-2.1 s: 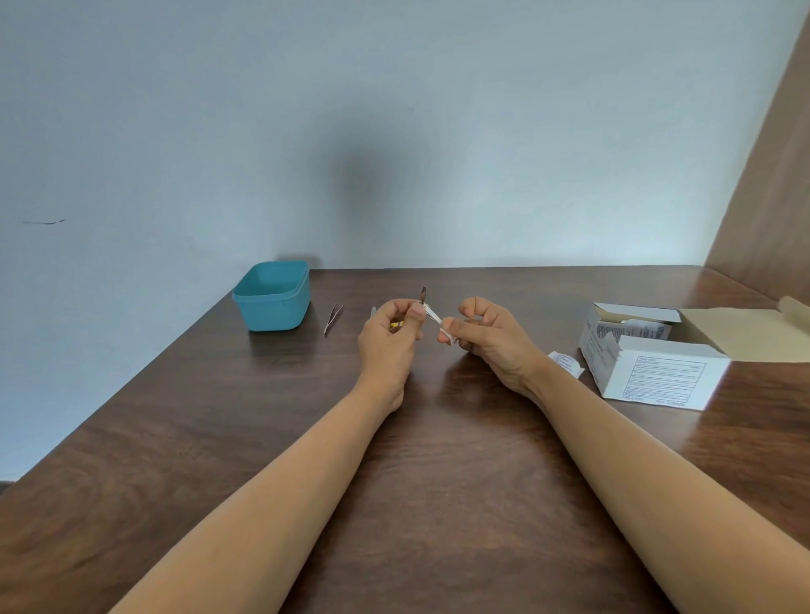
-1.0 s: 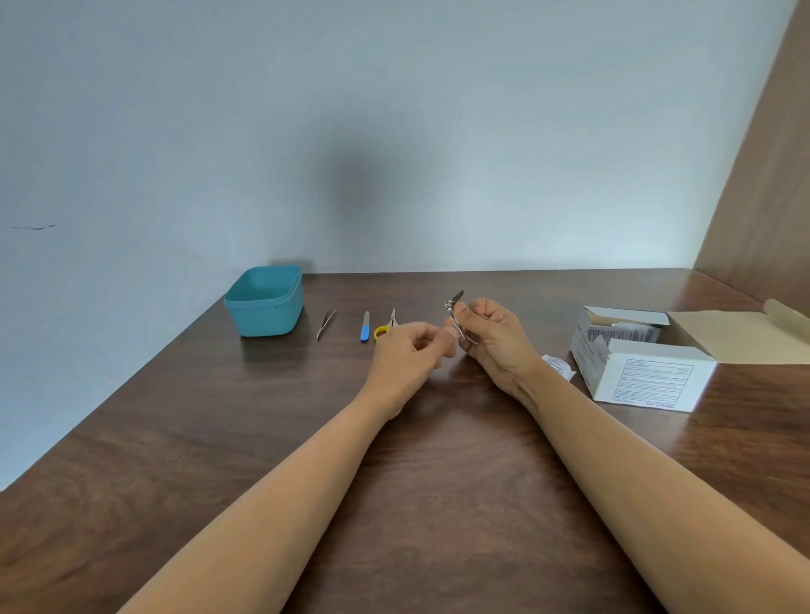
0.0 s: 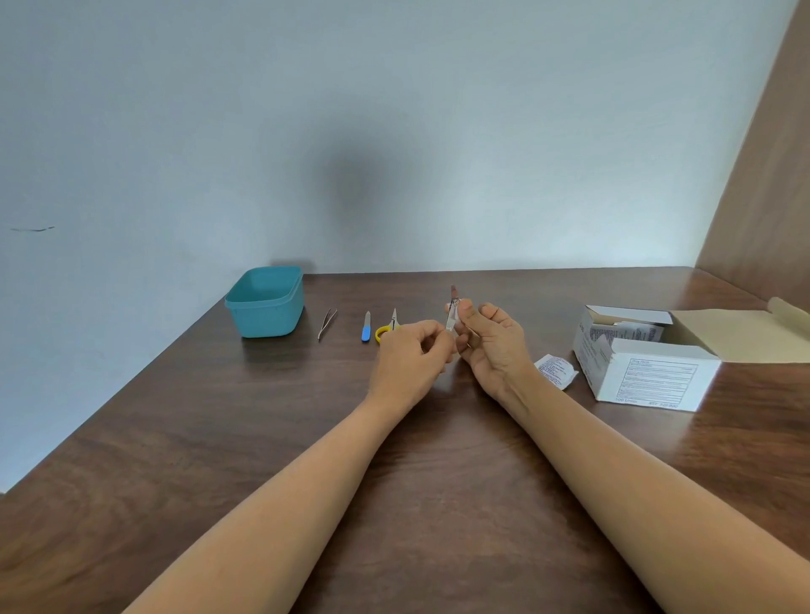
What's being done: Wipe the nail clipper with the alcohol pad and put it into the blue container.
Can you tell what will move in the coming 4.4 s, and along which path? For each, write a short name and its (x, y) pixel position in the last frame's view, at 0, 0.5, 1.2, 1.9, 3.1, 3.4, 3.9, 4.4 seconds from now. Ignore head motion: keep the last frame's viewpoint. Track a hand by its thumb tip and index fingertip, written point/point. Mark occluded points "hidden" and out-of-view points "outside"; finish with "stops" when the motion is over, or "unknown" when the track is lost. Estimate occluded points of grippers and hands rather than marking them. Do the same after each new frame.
silver nail clipper: (452, 315) (449, 315) (429, 302) (433, 305) (435, 310) (441, 311) (445, 314) (448, 317)
left hand: (447, 334)/(455, 355) (439, 331)/(433, 357) (422, 322)/(430, 337) (423, 322)/(433, 336) (426, 322)/(436, 341) (430, 326)/(435, 345) (434, 328)/(441, 348) (438, 332)/(440, 355)
right hand: (458, 303)/(484, 314) (458, 301)/(476, 309) (446, 314)/(447, 303) (446, 312)/(446, 302) (438, 316)/(444, 311) (449, 310)/(453, 305) (450, 311)/(459, 310) (455, 306)/(479, 315)

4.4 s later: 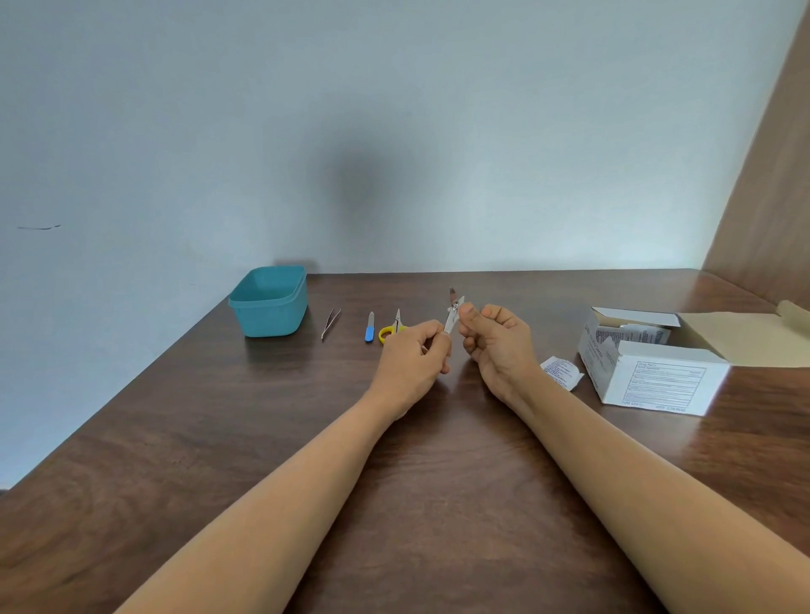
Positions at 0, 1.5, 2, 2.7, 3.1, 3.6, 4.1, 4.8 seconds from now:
white alcohol pad: (459, 305) (447, 311) (446, 315) (451, 310) (451, 311) (463, 304) (479, 303) (459, 308)
right hand: (459, 307)/(483, 316) (441, 319)/(473, 324) (440, 319)/(470, 323) (449, 313)/(476, 326) (448, 313)/(476, 327) (465, 305)/(487, 319) (478, 310)/(498, 310) (453, 315)/(452, 305)

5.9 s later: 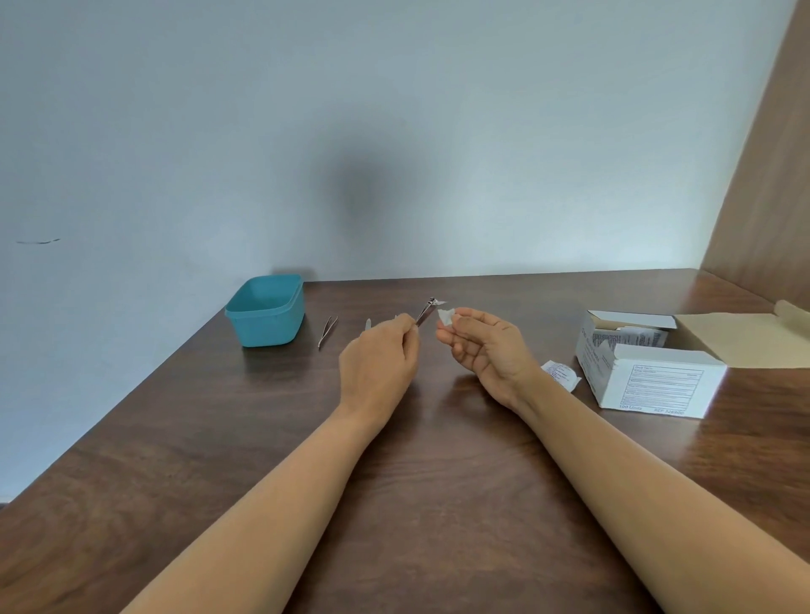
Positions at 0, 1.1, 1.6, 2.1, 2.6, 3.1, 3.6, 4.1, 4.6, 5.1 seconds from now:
silver nail clipper: (425, 313) (424, 320) (425, 321) (430, 323) (442, 325) (435, 335) (427, 333) (413, 329) stops
white alcohol pad: (445, 317) (443, 322) (441, 324) (447, 330) (452, 326) (442, 334) (436, 345) (434, 348) (425, 343) (423, 342)
left hand: (407, 319)/(408, 335) (391, 361)/(396, 359) (384, 357)/(395, 354) (388, 354)/(399, 359) (439, 340)/(429, 362) (425, 317)/(438, 318) (422, 312)/(433, 319) (400, 308)/(412, 310) (406, 308)/(419, 312) (410, 308)/(424, 314)
right hand: (449, 320)/(453, 312) (454, 321)/(455, 312) (447, 318)/(449, 318) (446, 324)/(472, 317) (450, 318)/(477, 321) (439, 324)/(466, 321) (432, 329)/(458, 323) (429, 338)/(456, 328) (427, 338)/(443, 328) (427, 336)/(439, 324)

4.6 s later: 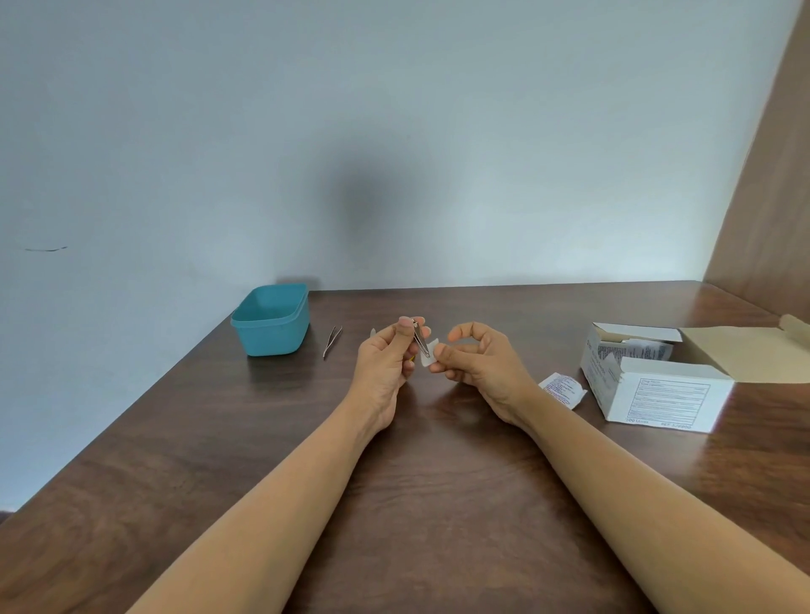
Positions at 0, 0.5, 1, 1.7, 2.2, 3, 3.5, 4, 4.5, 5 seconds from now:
silver nail clipper: (421, 341) (423, 343) (433, 347) (449, 342) (452, 332) (460, 341) (442, 332) (286, 283) (273, 294) (280, 303)
white alcohol pad: (430, 354) (428, 353) (439, 361) (453, 336) (460, 326) (463, 317) (476, 316) (436, 324) (417, 308) (415, 309)
left hand: (412, 319)/(425, 323) (415, 319)/(430, 325) (429, 325)/(437, 327) (444, 331)/(445, 335) (458, 345)/(465, 354) (461, 360)/(467, 370) (440, 350)/(453, 361) (279, 300)/(285, 313) (257, 299)/(254, 295) (274, 305)/(275, 301)
right hand: (433, 349)/(448, 339) (433, 347)/(444, 335) (434, 349)/(461, 342) (447, 334)/(472, 330) (453, 331)/(477, 329) (464, 320)/(486, 329) (475, 317)/(499, 324) (437, 322)/(456, 325) (417, 305)/(433, 309) (416, 306)/(429, 309)

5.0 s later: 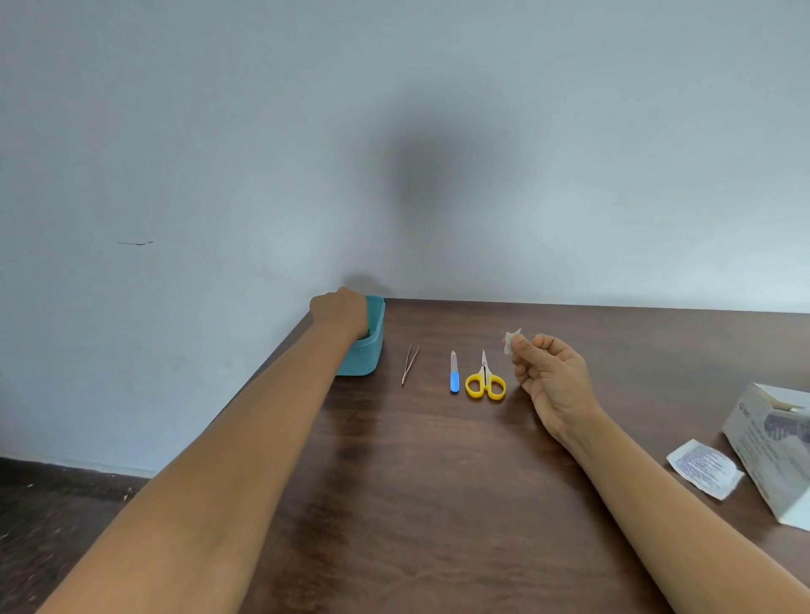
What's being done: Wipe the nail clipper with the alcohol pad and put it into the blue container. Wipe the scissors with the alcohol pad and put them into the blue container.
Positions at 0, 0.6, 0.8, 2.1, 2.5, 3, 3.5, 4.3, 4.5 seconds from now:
white alcohol pad: (511, 341) (536, 336) (539, 347) (588, 418) (584, 420) (596, 416) (570, 420) (597, 399) (594, 405)
yellow-handled scissors: (485, 380) (485, 380) (485, 380) (564, 400) (539, 400) (558, 382) (510, 383) (587, 399) (591, 401)
left hand: (350, 319)/(349, 313) (464, 324)/(457, 331) (507, 375)/(494, 364) (512, 395)/(529, 398) (457, 375)/(485, 383) (477, 379)/(522, 398) (531, 401)/(547, 412) (564, 425)/(565, 434) (567, 423)/(569, 433)
right hand: (512, 337)/(528, 343) (537, 333)/(554, 344) (538, 345)/(558, 357) (583, 417)/(612, 422) (575, 422)/(602, 419) (585, 414)/(615, 413) (562, 427)/(588, 423) (601, 410)/(605, 401) (597, 402)/(593, 405)

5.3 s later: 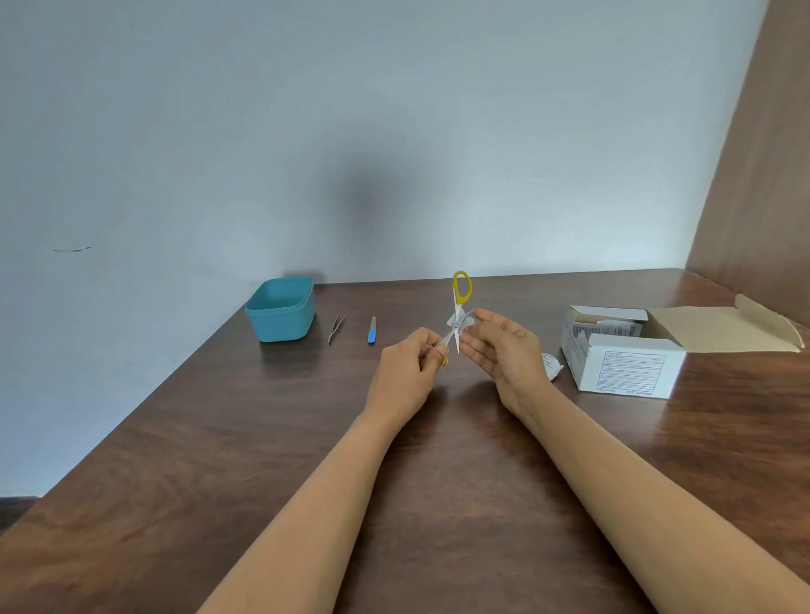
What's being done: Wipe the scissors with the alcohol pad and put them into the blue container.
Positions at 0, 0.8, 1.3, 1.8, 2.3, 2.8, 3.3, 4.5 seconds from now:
white alcohol pad: (461, 320) (477, 322) (481, 324) (485, 324) (489, 317) (499, 312) (464, 327) (457, 335)
yellow-handled scissors: (458, 325) (471, 334) (474, 337) (473, 335) (474, 336) (468, 330) (454, 321) (460, 324)
left hand: (442, 345)/(444, 354) (456, 355)/(456, 359) (460, 358)/(459, 362) (459, 359)/(460, 362) (458, 360)/(462, 362) (451, 352)/(453, 359) (441, 345)/(444, 353) (441, 347)/(446, 354)
right hand: (468, 328)/(471, 314) (473, 325)/(506, 329) (474, 323)/(516, 326) (481, 323)/(516, 326) (489, 315)/(520, 327) (504, 310)/(533, 322) (463, 325)/(486, 328) (460, 334)/(484, 334)

